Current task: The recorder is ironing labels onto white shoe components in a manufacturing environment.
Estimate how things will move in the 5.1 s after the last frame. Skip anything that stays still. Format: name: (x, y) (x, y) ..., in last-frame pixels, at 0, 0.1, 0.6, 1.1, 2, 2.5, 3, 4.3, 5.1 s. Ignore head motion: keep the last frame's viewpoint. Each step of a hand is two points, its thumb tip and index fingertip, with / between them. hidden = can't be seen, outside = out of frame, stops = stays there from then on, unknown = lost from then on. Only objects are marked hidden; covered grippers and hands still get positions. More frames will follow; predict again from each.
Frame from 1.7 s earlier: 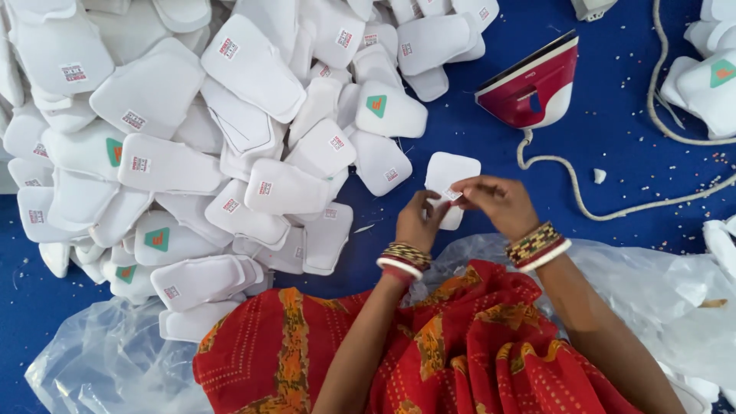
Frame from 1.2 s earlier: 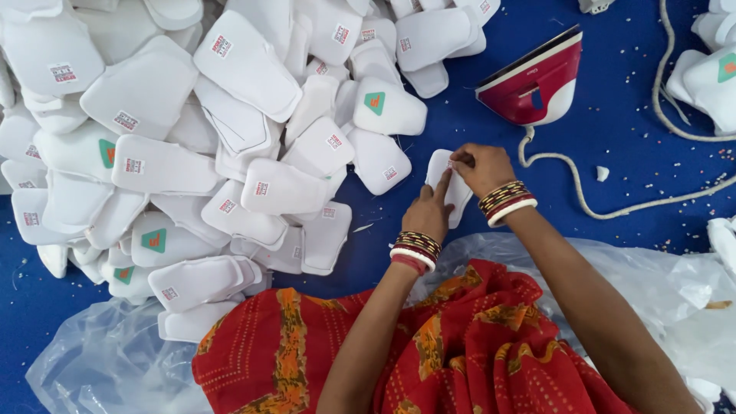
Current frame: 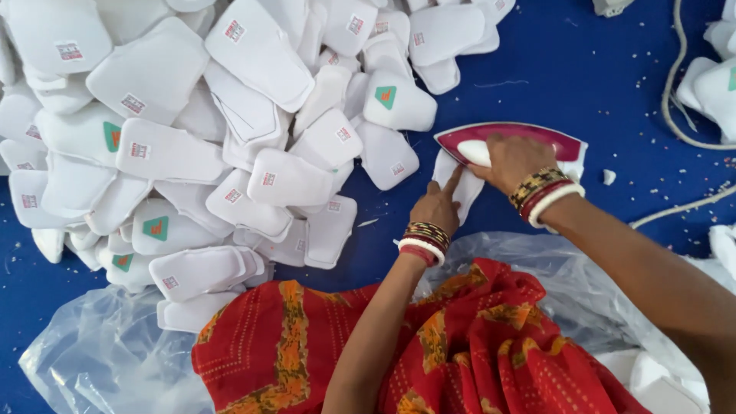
red and white electric iron: (512, 146) (508, 142) (492, 149) (499, 141) (554, 76) stops
bunch of small paper labels: hidden hidden hidden hidden (378, 230) (405, 221) (411, 209) (433, 192) hidden
white padded shoe tongue: (458, 184) (458, 184) (454, 187) (457, 183) (183, 8) stops
left hand: (457, 205)/(459, 165) (455, 206)/(439, 168) (455, 202)/(424, 177) (457, 202)/(428, 196) (381, 199)/(386, 195) (413, 203)/(423, 187) (413, 194)/(428, 181) (445, 183)/(446, 185) (454, 196)/(450, 163)
right hand: (469, 171)/(495, 152) (465, 157)/(489, 141) (458, 159)/(482, 144) (464, 151)/(489, 134) unknown

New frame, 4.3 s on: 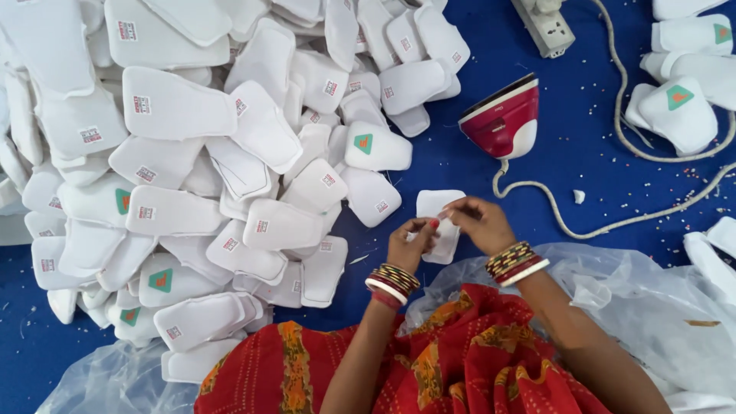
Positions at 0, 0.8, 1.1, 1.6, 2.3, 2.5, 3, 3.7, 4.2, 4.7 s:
red and white electric iron: (504, 122) (504, 122) (504, 122) (473, 181) (468, 195) (460, 183) (465, 170) (516, 125) stops
bunch of small paper labels: (423, 233) hidden hidden hidden hidden hidden hidden (227, 199) (386, 264) (398, 257)
left hand: (434, 224)/(436, 225) (445, 236)/(436, 204) (443, 236)/(436, 206) (442, 234)/(434, 205) (445, 237)/(424, 228) (446, 235)/(416, 230) (445, 237)/(419, 241) (251, 184)/(242, 175) (381, 256)/(402, 232) (406, 250)/(412, 225)
right hand: (449, 212)/(447, 208) (448, 202)/(457, 197) (506, 155)/(535, 135) (442, 194)/(466, 183) (438, 206)/(460, 196) (434, 193)/(453, 180) (433, 180)/(451, 166) (571, 116)/(547, 140) unknown

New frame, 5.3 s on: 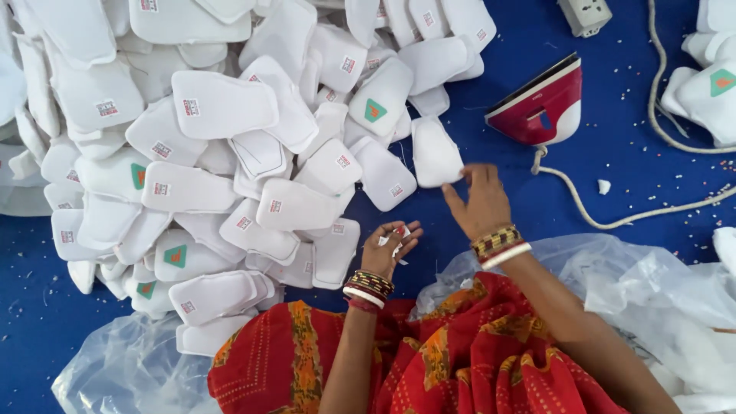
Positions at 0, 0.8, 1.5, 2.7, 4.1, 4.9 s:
red and white electric iron: (541, 106) (541, 106) (541, 106) (496, 156) (480, 146) (529, 124)
bunch of small paper labels: (393, 240) (409, 209) hidden hidden hidden (317, 222)
white padded shoe tongue: (436, 152) (439, 194) (451, 184) (450, 181) (451, 185) hidden
small printed size label: hidden (423, 200) (459, 177) (460, 171) hidden hidden
left hand: (400, 228)/(403, 223) (416, 201)/(419, 193) (449, 205)/(438, 194) (448, 207)/(458, 173) (451, 205)/(422, 194) (320, 202)/(324, 187)
right hand: (444, 191)/(464, 173) (444, 184)/(432, 179) (464, 178)/(462, 174) (473, 149)/(503, 143) (450, 140)/(479, 130) (684, 187)/(693, 185)

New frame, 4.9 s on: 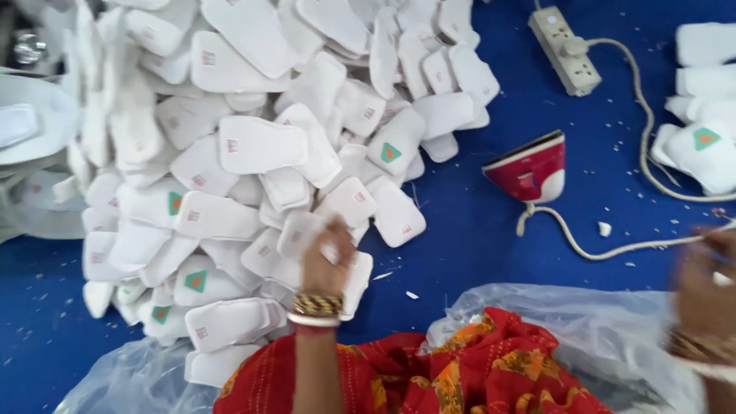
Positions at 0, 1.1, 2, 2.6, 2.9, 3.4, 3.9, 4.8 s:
red and white electric iron: (529, 170) (529, 170) (529, 170) (529, 170) (529, 170) (496, 198) (484, 198) (481, 217)
bunch of small paper labels: (330, 252) (414, 275) (426, 263) hidden hidden hidden hidden hidden
small printed size label: hidden hidden (462, 245) (462, 224) (462, 224) (463, 226) hidden hidden
left hand: (334, 233)/(338, 220) (425, 262)/(433, 257) (449, 255)/(450, 252) (462, 258)/(459, 227) (461, 255)/(459, 226) (458, 256)/(459, 229) (456, 259)/(445, 248) (460, 261)/(435, 264)
right hand: (664, 237)/(672, 236) (708, 316)/(704, 314) (467, 242)/(462, 238) (461, 223)/(462, 219) (508, 224)/(527, 216) (472, 193)/(503, 184) (455, 202)/(478, 192) (452, 224)/(475, 212)

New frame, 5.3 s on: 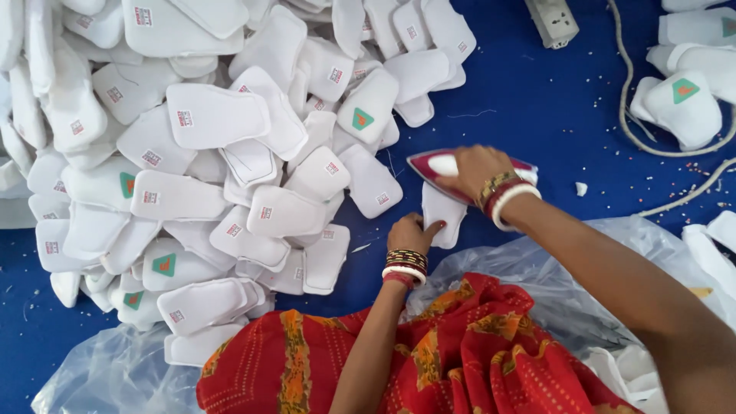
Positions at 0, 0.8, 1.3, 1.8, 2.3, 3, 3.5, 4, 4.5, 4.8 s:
red and white electric iron: (469, 174) (525, 135) (525, 135) (525, 135) (525, 135) (525, 135) (525, 135) (508, 128) (498, 173) (493, 175)
bunch of small paper labels: hidden (358, 256) (409, 266) (393, 253) (390, 254) (448, 228) hidden hidden hidden hidden
white padded shoe tongue: (444, 213) outside outside hidden hidden hidden hidden hidden hidden hidden
small printed size label: hidden hidden hidden hidden (414, 243) (463, 202) (462, 192) (465, 199) hidden hidden
left hand: (446, 225)/(424, 229) (360, 245)/(363, 230) (415, 260)/(424, 238) (401, 245)/(406, 242) (407, 242)/(408, 245) (465, 220)/(457, 226) (457, 226)/(459, 198) (454, 227)/(459, 199) (460, 224)/(459, 205) (457, 230)/(444, 232)
right hand: (437, 180)/(462, 166) (637, 181)/(661, 168) unknown

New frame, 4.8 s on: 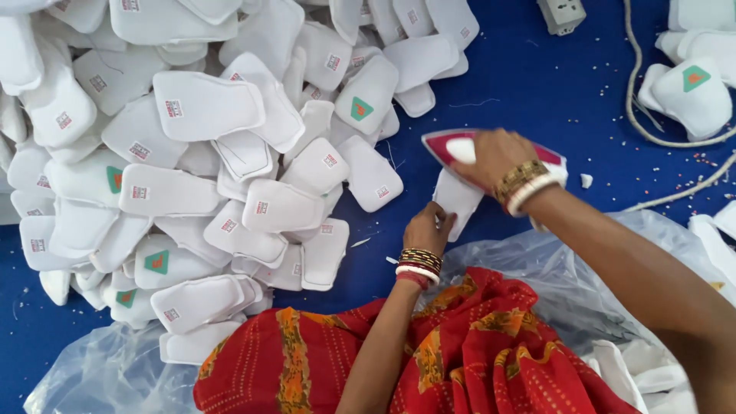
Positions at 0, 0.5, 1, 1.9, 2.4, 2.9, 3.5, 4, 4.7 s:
red and white electric iron: (492, 159) (482, 161) (487, 124) (538, 100) stops
bunch of small paper labels: hidden hidden hidden (397, 248) (406, 247) (398, 246) (412, 225) hidden hidden
small printed size label: hidden hidden hidden hidden hidden (416, 233) (434, 215) (463, 187) (456, 173)
left hand: (454, 215)/(440, 218) (453, 210)/(424, 197) (450, 210)/(427, 206) (396, 225)/(404, 232) (408, 235)/(419, 225) (411, 230)/(417, 225) (428, 214)/(431, 210) (468, 212)/(452, 203) (458, 227)/(451, 177)
right hand: (453, 168)/(477, 152) (445, 173)/(473, 160) (452, 130)/(482, 118) unknown

